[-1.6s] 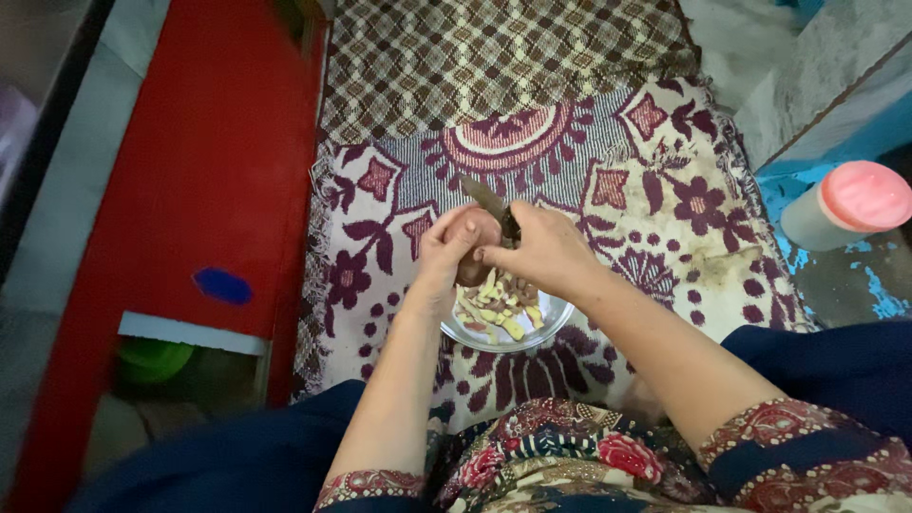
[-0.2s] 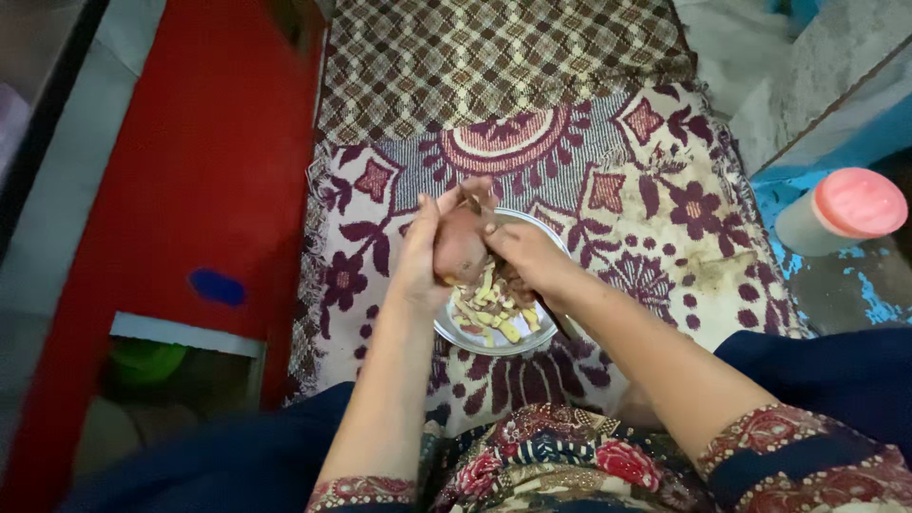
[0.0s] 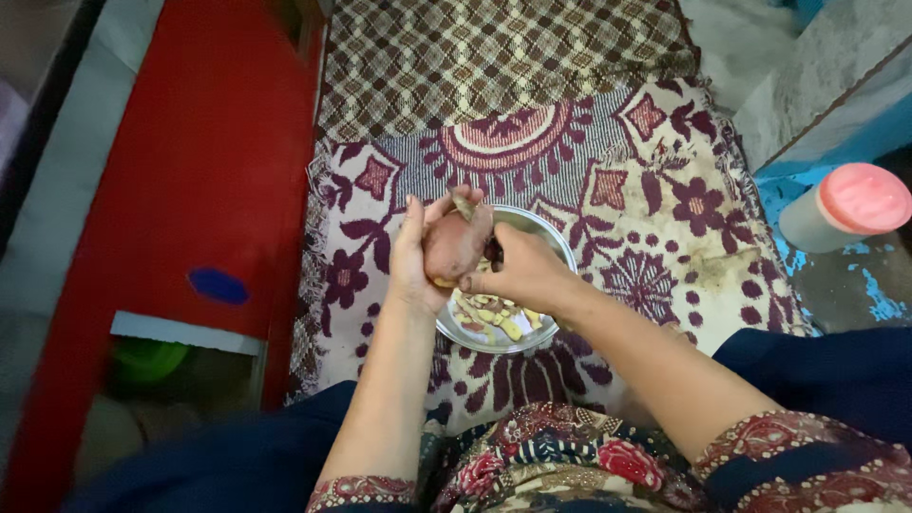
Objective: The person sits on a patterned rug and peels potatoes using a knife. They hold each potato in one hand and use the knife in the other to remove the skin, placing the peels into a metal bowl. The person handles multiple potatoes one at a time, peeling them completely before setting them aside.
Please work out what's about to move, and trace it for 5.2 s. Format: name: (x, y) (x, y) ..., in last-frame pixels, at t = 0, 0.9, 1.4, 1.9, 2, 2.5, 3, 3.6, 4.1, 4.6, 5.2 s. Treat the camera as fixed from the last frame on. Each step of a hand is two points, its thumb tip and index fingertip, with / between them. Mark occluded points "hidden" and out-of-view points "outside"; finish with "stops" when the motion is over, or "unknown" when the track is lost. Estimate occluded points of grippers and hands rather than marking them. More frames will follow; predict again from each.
large reddish potato with yellow flesh: (453, 249) (450, 251) (455, 250) (457, 256) (454, 253) (463, 257) (465, 260) (459, 257) (460, 255) (455, 249) (484, 228)
kitchen knife: (493, 248) (483, 260) (487, 268) (487, 268) (487, 269) (506, 242) (504, 240) (490, 257) (492, 250) (482, 266) (533, 268)
left hand: (409, 195)/(464, 188) (396, 206)/(452, 202) (409, 221)/(448, 220) (448, 224)/(443, 219) (446, 230)/(438, 222) (445, 241)/(463, 217) (448, 240)/(467, 216) (438, 234)/(454, 218) (443, 233)/(462, 211) (434, 234)/(437, 222) (428, 225)/(437, 213)
right hand: (462, 283)/(492, 252) (460, 277)/(490, 257) (458, 279)/(490, 262) (468, 273)/(491, 272) (466, 268)/(482, 280) (479, 282)/(502, 245) (476, 290)/(505, 236) (472, 276)/(500, 256) (465, 287)/(499, 258) (462, 275)/(486, 253) (505, 241)/(501, 217)

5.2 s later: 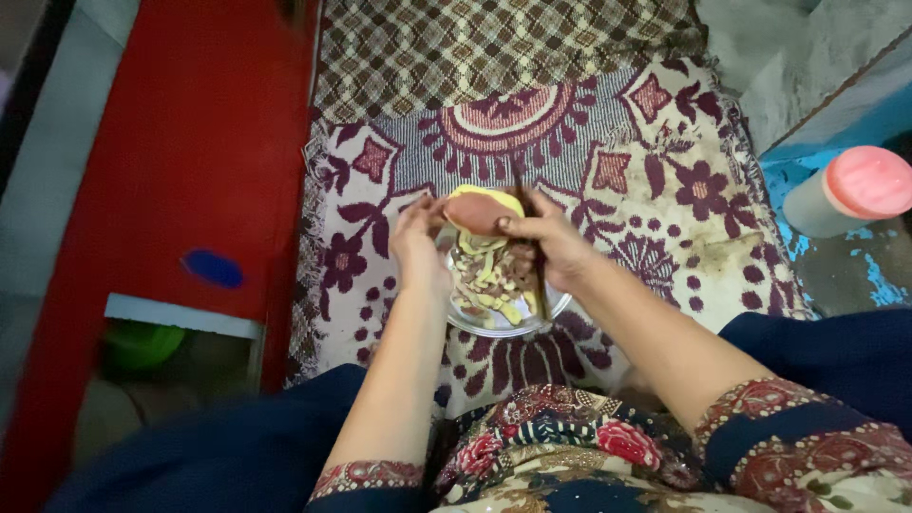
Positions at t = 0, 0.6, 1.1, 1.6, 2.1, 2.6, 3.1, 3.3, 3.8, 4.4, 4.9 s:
large reddish potato with yellow flesh: (482, 211) (468, 246) (464, 247) (462, 247) (464, 242) (454, 228) (453, 233) (452, 232) (452, 234) (451, 230) (457, 237)
kitchen knife: (532, 249) (524, 196) (495, 224) (493, 229) (490, 218) (493, 212) (487, 229) (486, 230) (485, 230) (483, 247) (499, 219)
left hand: (425, 209)/(434, 197) (449, 204)/(475, 213) (451, 209)/(465, 215) (449, 208)/(466, 213) (442, 203)/(464, 207) (438, 195)/(459, 185) (435, 203)/(459, 198) (433, 204)/(455, 195) (427, 209)/(451, 195) (425, 220)/(445, 209) (438, 212)/(460, 196)
right hand: (502, 222)/(498, 199) (499, 227)/(510, 218) (472, 259)/(495, 225) (474, 246)/(505, 237) (483, 218)/(498, 230) (463, 256)/(487, 211) (465, 252)/(493, 232) (463, 248)/(488, 234) (455, 264)/(491, 239) (465, 252)/(485, 254) (470, 266)/(495, 220)

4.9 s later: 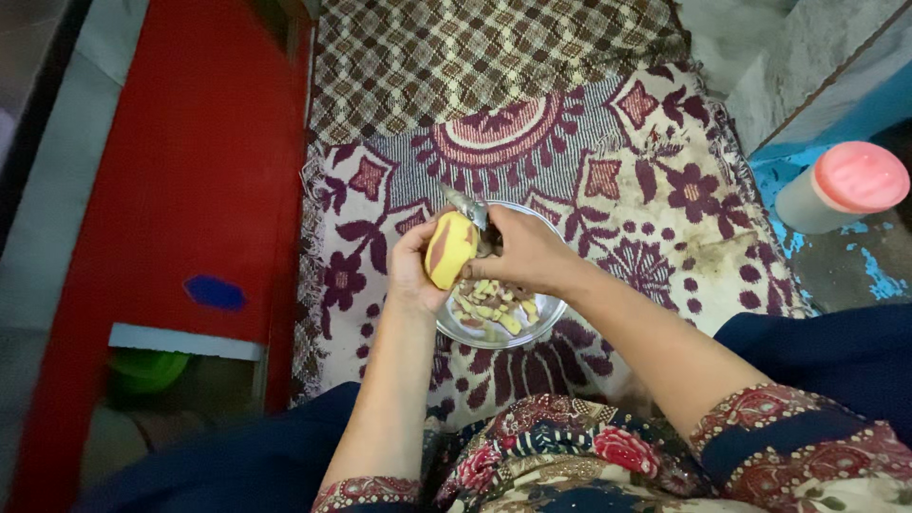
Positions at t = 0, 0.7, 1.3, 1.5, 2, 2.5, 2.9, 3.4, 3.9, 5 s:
kitchen knife: (489, 231) (482, 235) (479, 234) (476, 242) (479, 242) (492, 236) (484, 227) (477, 250) (482, 264) (528, 270)
left hand: (431, 225)/(452, 209) (433, 224)/(451, 215) (430, 228)/(452, 218) (431, 231)/(456, 215) (434, 230)/(458, 218) (416, 223)/(431, 212) (402, 204)/(450, 212) (400, 214)/(454, 220) (401, 230)/(449, 225) (394, 222)/(440, 212)
right hand: (462, 279)/(486, 232) (460, 268)/(485, 239) (458, 273)/(482, 214) (455, 273)/(483, 243) (457, 274)/(487, 243) (463, 258)/(496, 252) (465, 285)/(495, 238) (462, 284)/(490, 256) (461, 286)/(490, 262) (514, 200)/(508, 245)

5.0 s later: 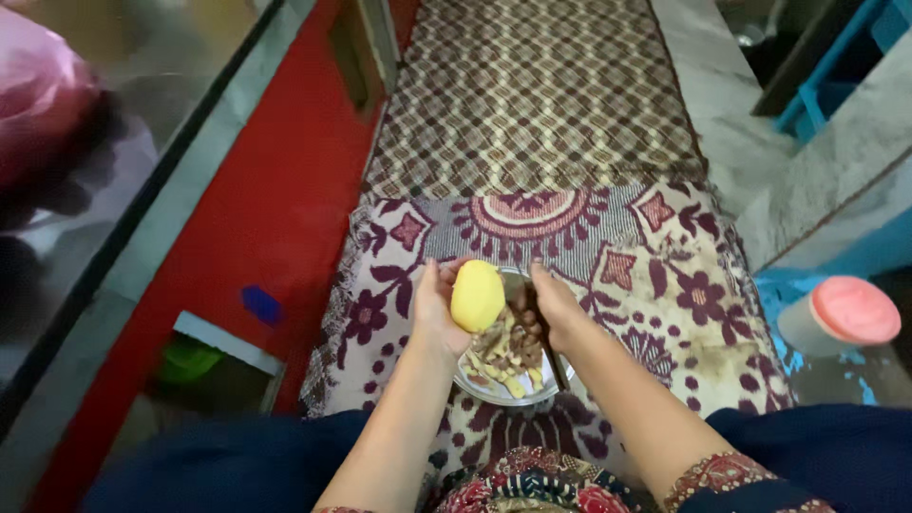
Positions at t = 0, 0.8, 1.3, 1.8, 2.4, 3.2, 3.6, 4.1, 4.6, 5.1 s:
large reddish potato with yellow flesh: (477, 295) (456, 296) (1, 447) outside outside outside hidden hidden hidden hidden
round brown potato: hidden outside outside outside outside (213, 250) (488, 287) (503, 291) stops
kitchen knife: (539, 325) (538, 250) (533, 264) (544, 259) (543, 267) (553, 292) (557, 266) (533, 278) (532, 281) (528, 291)
left hand: (429, 262)/(470, 260) (443, 252)/(468, 246) (47, 419)/(23, 352) outside outside (202, 269)/(220, 199) (457, 249)/(505, 265) (479, 259)/(501, 269) (491, 259)/(502, 276) (498, 256)/(496, 285)
right hand: (534, 262)/(524, 299) (515, 268)/(517, 263) (536, 280)/(540, 266) (543, 281)/(555, 264) (537, 286)/(551, 271) (545, 263)/(531, 272) (557, 275)/(551, 285) (512, 318)/(543, 285) (509, 316)/(538, 289) (510, 309)/(531, 295)

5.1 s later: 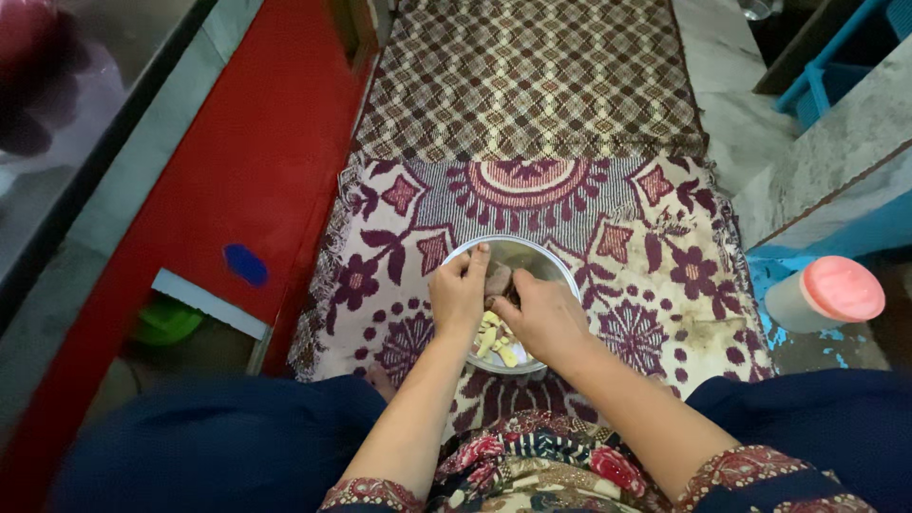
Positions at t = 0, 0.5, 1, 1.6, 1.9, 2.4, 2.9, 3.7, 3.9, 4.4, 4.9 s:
round brown potato: (493, 282) (490, 280) (486, 279) (482, 281) (483, 278) (484, 287) stops
kitchen knife: (513, 285) (506, 293) (528, 270) (513, 278) (511, 284) (518, 274) (510, 291) (521, 275) (517, 279) (510, 287) (509, 285)
left hand: (484, 245)/(479, 275) (473, 243)/(478, 269) (454, 224)/(499, 236) (447, 241)/(481, 246) (444, 239)/(485, 244) (452, 241)/(480, 248) (448, 243)/(481, 245) (451, 242)/(485, 252) (453, 246)/(479, 253) (444, 251)/(468, 256) (439, 254)/(465, 259)
right hand: (493, 303)/(516, 289) (492, 297)/(515, 298) (508, 280)/(507, 277) (492, 295)/(525, 291) (496, 294)/(520, 295) (494, 308)/(518, 279) (484, 305)/(519, 299) (504, 287)/(514, 290) (495, 311)/(517, 279) (492, 299)/(520, 293) (483, 302)/(518, 288)

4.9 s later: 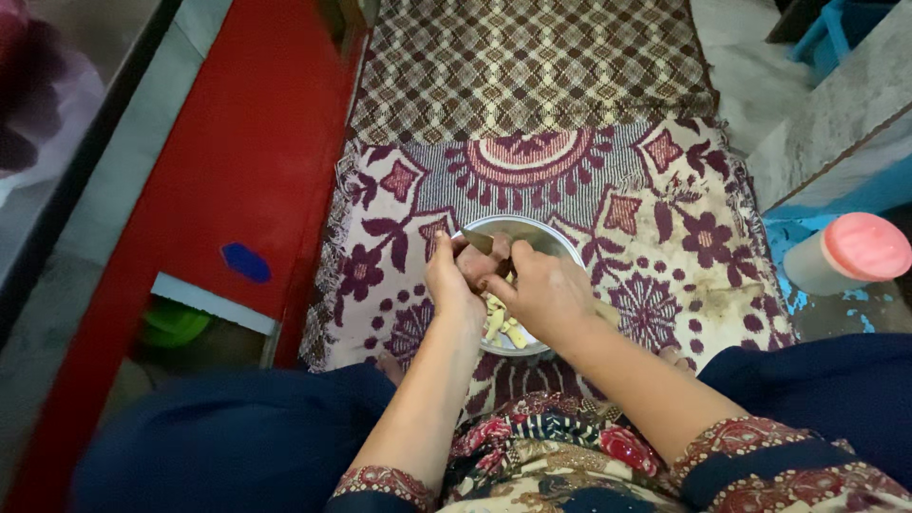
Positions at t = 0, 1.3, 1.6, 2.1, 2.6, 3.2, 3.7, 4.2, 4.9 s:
left hand: (436, 235)/(464, 238) (441, 235)/(468, 235) (433, 242)/(467, 237) (419, 237)/(456, 232) (421, 222)/(480, 223) (444, 219)/(485, 230) (464, 223)/(475, 229) (467, 227)/(471, 231) (448, 221)/(472, 235)
right hand: (483, 281)/(518, 263) (486, 281)/(519, 267) (485, 278)/(510, 275) (499, 254)/(511, 294) (493, 294)/(522, 257) (492, 294)/(520, 269) (488, 293)/(520, 265) (486, 288)/(516, 272) (484, 286)/(513, 275)

